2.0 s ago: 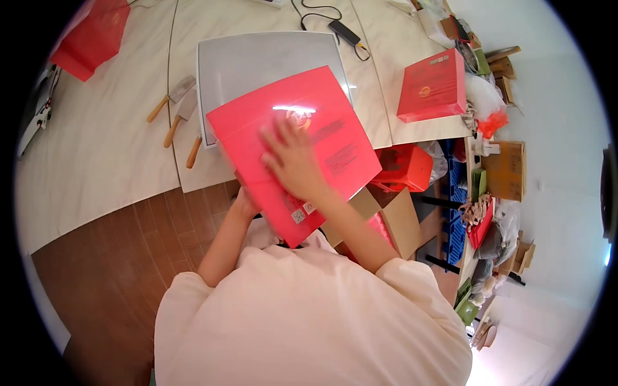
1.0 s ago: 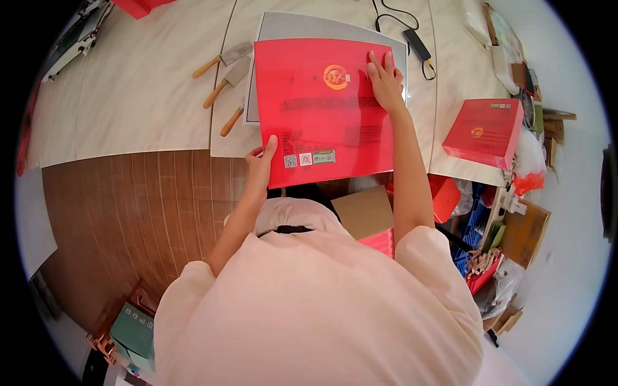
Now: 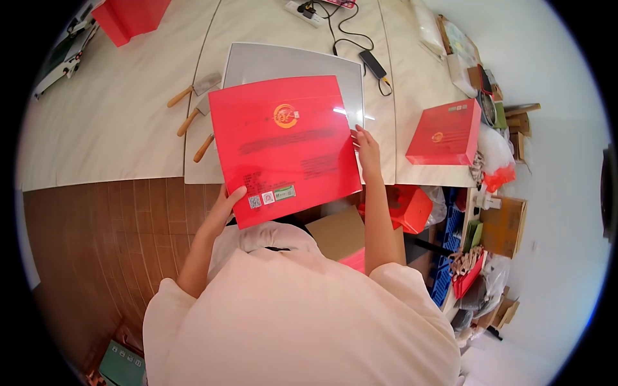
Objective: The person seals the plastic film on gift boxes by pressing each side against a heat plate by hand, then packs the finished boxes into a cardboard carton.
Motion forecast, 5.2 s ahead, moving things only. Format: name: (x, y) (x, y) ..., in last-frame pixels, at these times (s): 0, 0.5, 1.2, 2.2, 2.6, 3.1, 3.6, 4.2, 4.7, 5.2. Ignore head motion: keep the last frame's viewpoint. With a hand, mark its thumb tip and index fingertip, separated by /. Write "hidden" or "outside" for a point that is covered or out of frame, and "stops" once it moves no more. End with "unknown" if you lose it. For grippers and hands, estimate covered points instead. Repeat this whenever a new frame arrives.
red gift box: (287, 147) (362, 214) (425, 285) (315, 156) (301, 151) (295, 118) (287, 147) (321, 149) (394, 279) (358, 331)
left hand: (243, 186)/(242, 180) (287, 254)/(288, 220) (379, 288)/(394, 296) (283, 211)/(267, 190) (263, 194)/(255, 181) (246, 145)/(249, 161) (229, 171)/(235, 184) (277, 206)/(256, 169) (347, 256)/(360, 253) (339, 245)/(361, 243)
right hand: (360, 132)/(354, 126) (405, 180)/(388, 168) (436, 318)/(439, 304) (362, 110)/(375, 115) (336, 106)/(357, 92) (325, 69)/(347, 60) (322, 99)/(347, 89) (416, 131)/(403, 128) (431, 321)/(422, 306) (361, 339)/(370, 350)

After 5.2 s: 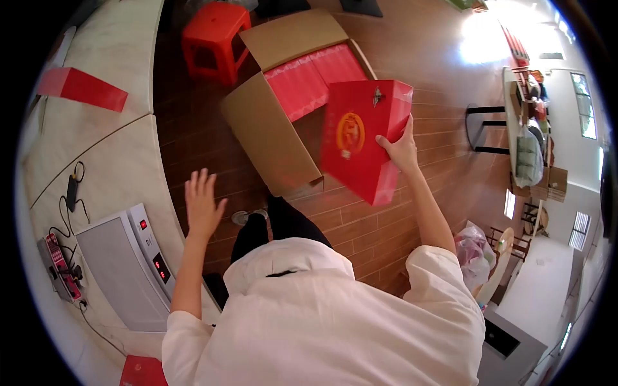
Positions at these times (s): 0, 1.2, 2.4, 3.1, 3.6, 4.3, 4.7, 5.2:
red gift box: (365, 137) (348, 116) hidden hidden hidden hidden hidden hidden
red gift box: (82, 89) (82, 89) (82, 89) (75, 89) (47, 122) (103, 298) (107, 293) (103, 328)
left hand: (223, 201)/(213, 175) (191, 211)/(188, 198) (208, 252)/(204, 243) (123, 278)/(119, 266) (69, 260)/(70, 249) (150, 371)/(144, 359) (150, 362)/(144, 352) outside
right hand: (379, 136)/(406, 114) (353, 121)/(359, 102) (185, 110)/(185, 100) unknown

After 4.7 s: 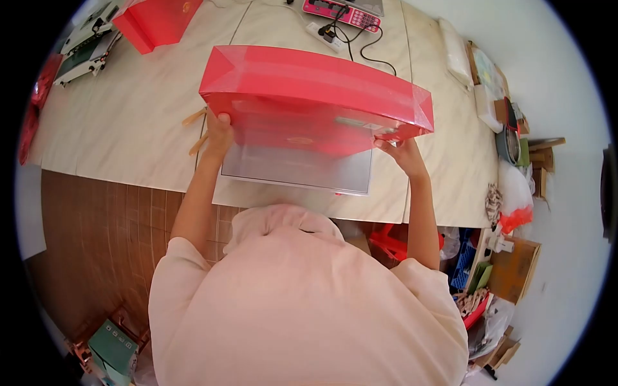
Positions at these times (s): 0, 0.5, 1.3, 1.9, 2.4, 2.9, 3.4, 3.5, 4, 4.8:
red gift box: (314, 101) (313, 101) (308, 97) (304, 103) (298, 106) (352, 115) (277, 109) (275, 109) (265, 102) (300, 102)
left hand: (222, 118)/(225, 93) (173, 99)/(196, 45) (218, 68)/(218, 43) (213, 71)/(214, 46) (210, 71)/(212, 48) (269, 76)/(270, 53) (161, 85)/(179, 60) (162, 86)/(182, 58) (195, 65)/(209, 45) (207, 66)/(217, 44)
right hand: (373, 144)/(379, 123) (424, 132)/(433, 91) (432, 112)/(424, 82) (434, 117)/(422, 86) (434, 116)/(420, 86) (480, 125)/(464, 103) (415, 101)/(397, 77) (419, 105)/(400, 78) (452, 149)/(442, 118) (464, 160)/(452, 144)

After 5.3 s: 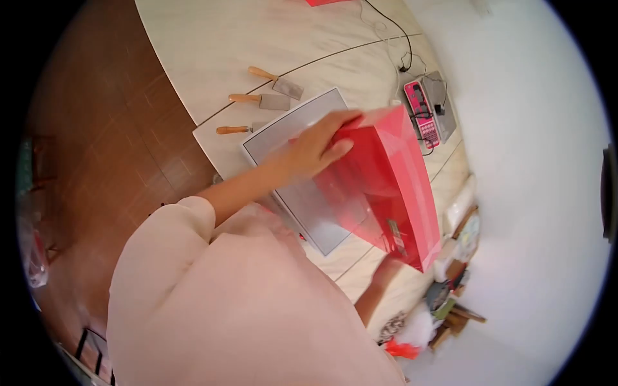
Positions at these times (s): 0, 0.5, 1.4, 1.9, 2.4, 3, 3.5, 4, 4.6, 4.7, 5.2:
red gift box: (381, 183) (386, 188) (354, 161) (399, 156) (389, 171) (366, 180) (400, 204) (383, 193) (398, 210) (396, 208) (402, 203)
left hand: (351, 147)/(359, 115) (328, 194)/(329, 151) (307, 208)/(316, 211) (317, 143)/(355, 161) (302, 89)/(324, 97) (327, 125)/(324, 121) (339, 122)/(348, 111) (286, 81)/(298, 71) (301, 112)/(323, 88) (292, 103)/(321, 94) (324, 116)/(335, 116)
right hand: (396, 244)/(412, 239) (392, 248)/(403, 236) (371, 167)/(417, 126) (403, 280)/(457, 272) (382, 265)/(415, 255) (354, 238)/(366, 227) (439, 262)/(442, 243) (426, 254)/(435, 235) (433, 260)/(431, 231) (434, 261)/(432, 234) (442, 262)/(443, 237)

